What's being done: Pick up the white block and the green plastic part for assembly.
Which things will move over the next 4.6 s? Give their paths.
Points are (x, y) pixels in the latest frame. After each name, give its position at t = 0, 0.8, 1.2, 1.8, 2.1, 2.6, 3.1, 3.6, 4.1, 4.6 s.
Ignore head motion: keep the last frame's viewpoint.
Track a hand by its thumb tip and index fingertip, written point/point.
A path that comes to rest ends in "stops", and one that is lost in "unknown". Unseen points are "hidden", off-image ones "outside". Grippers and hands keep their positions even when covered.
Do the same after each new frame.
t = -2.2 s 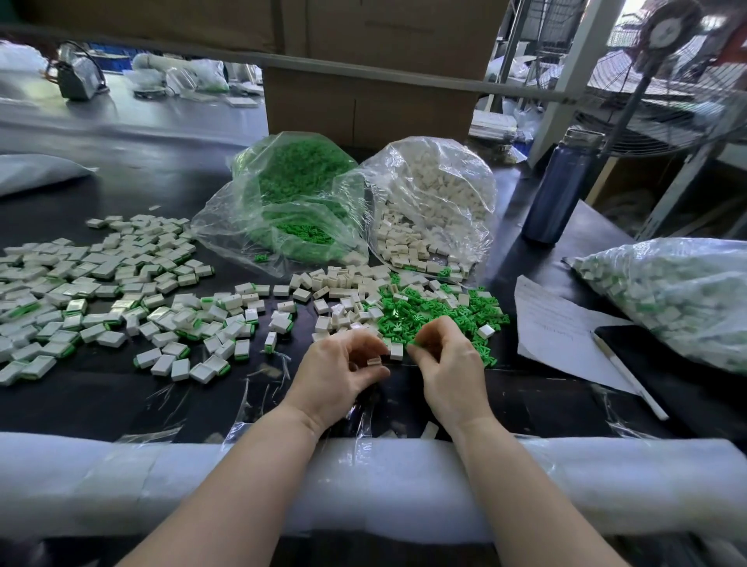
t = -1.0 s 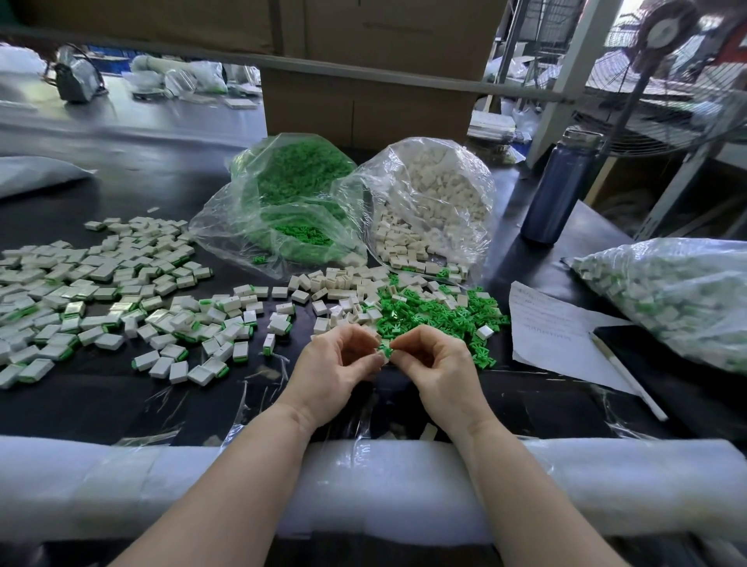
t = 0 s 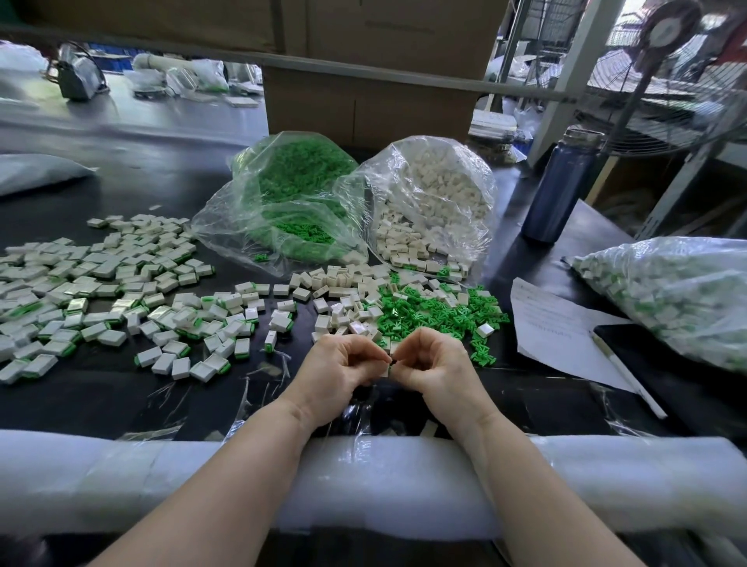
small white block: (385, 369) (384, 345) (384, 354) (385, 360) (386, 363) (385, 357) (380, 355) (382, 358) hidden hidden
green plastic clip: (390, 361) (391, 346) (390, 356) (390, 361) (390, 363) (389, 356) (384, 352) hidden hidden hidden
left hand: (387, 367)/(395, 364) (385, 344)/(389, 346) (385, 352)/(391, 352) (387, 357)/(392, 355) (387, 360)/(390, 357) (389, 357)/(394, 354) (382, 356)/(390, 356) (389, 353)/(397, 348) (391, 362)/(403, 353) (391, 370)/(403, 362)
right hand: (387, 371)/(393, 359) (391, 348)/(391, 350) (389, 352)/(389, 359) (389, 355)/(391, 364) (388, 360)/(393, 368) (385, 356)/(389, 364) (381, 356)/(384, 358) (379, 343)/(369, 355) (379, 351)/(365, 349) (383, 355)/(371, 364)

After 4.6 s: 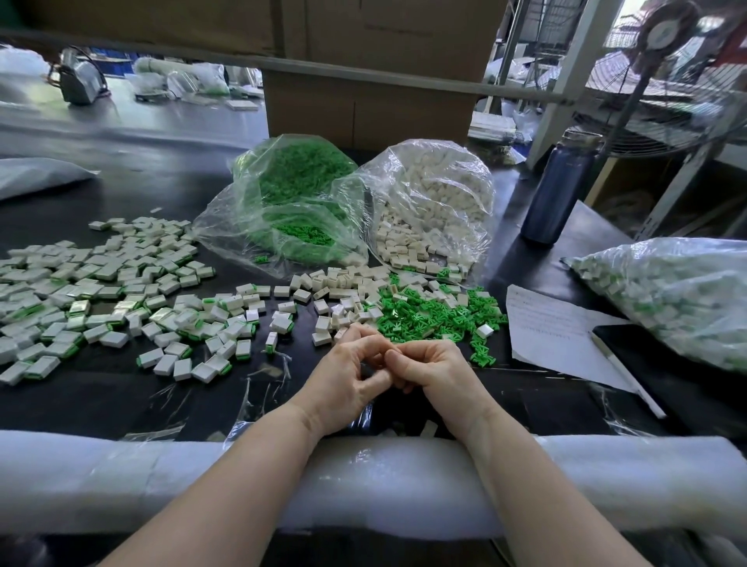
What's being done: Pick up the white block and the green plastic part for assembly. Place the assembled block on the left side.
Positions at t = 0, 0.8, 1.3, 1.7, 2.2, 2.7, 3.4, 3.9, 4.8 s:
small white block: hidden hidden (382, 354) (305, 320) (280, 317) stops
green plastic clip: hidden hidden (386, 350) (312, 317) (300, 318) (289, 319) stops
small white block: hidden hidden hidden (340, 337) (340, 337) (340, 337) (353, 348) (365, 344) (378, 353)
green plastic clip: hidden hidden hidden hidden hidden hidden hidden (401, 342) (389, 353)
left hand: (391, 370)/(403, 363) (390, 365)/(401, 357) (389, 353)/(394, 351) (307, 316)/(309, 300) (314, 330)/(291, 312) (354, 341)/(343, 324) (347, 333)/(345, 330) (371, 347)/(371, 336) (382, 354)/(388, 348)
right hand: (383, 356)/(371, 364) (382, 349)/(369, 358) (385, 349)/(388, 352) (413, 334)/(417, 340) (432, 340)/(426, 335) (388, 349)/(376, 324) (407, 335)/(403, 338) (393, 350)/(400, 337) (390, 350)/(386, 347)

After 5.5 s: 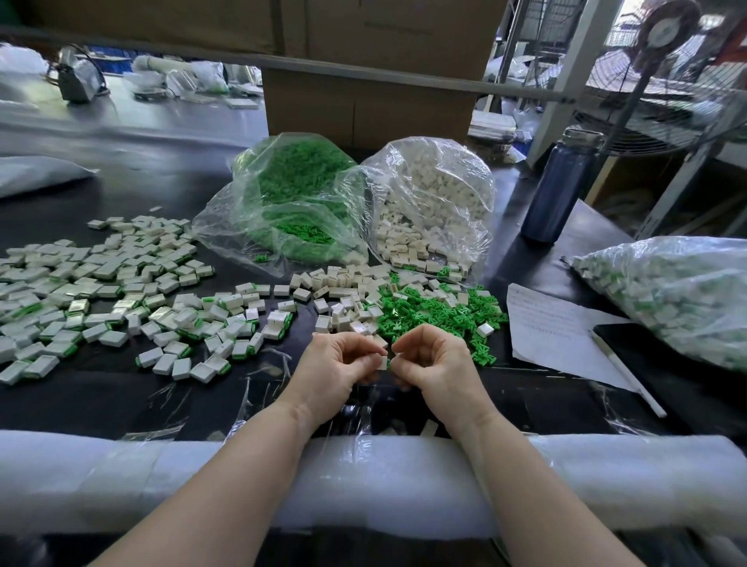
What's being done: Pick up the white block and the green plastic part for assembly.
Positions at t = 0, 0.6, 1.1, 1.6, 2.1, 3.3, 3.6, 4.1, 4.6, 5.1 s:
left hand: (383, 357)/(391, 356) (382, 366)/(392, 366) (385, 355)/(393, 352) (384, 349)/(390, 350) (384, 357)/(389, 364) (385, 352)/(394, 348) (392, 360)/(401, 354) (392, 370)/(404, 362) stops
right hand: (388, 363)/(392, 353) (387, 373)/(393, 365) (386, 359)/(389, 354) (391, 350)/(389, 354) (390, 355)/(388, 364) (387, 340)/(379, 342) (382, 343)/(369, 360) (382, 350)/(373, 363) stops

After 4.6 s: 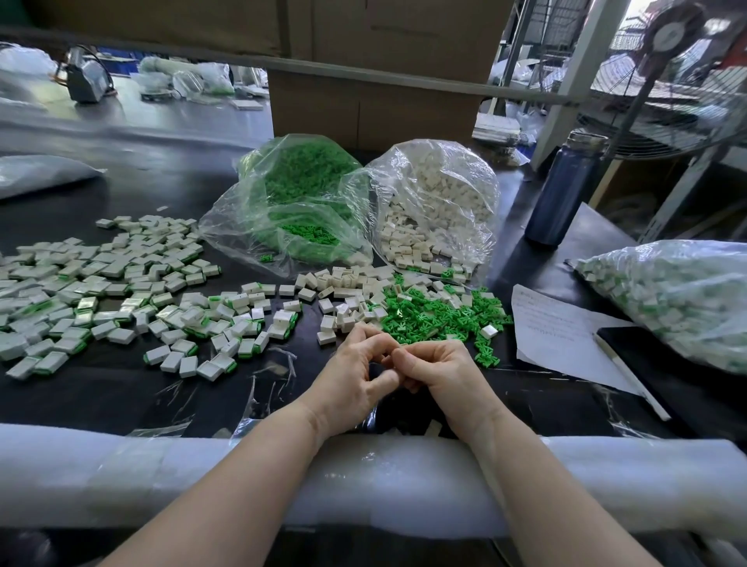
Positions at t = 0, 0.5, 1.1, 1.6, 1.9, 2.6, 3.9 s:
small white block: hidden hidden hidden hidden hidden (388, 353) (286, 317)
green plastic clip: hidden hidden hidden hidden hidden (393, 348) (293, 321)
left hand: (399, 372)/(408, 365) (395, 369)/(406, 361) (399, 370)/(407, 364) (396, 368)/(406, 364) (399, 371)/(407, 365) (395, 352)/(394, 349) (299, 314)/(272, 295)
right hand: (387, 353)/(379, 364) (387, 351)/(378, 362) (388, 353)/(380, 364) (386, 350)/(380, 364) (387, 351)/(380, 366) (393, 344)/(391, 344) (471, 321)/(469, 329)

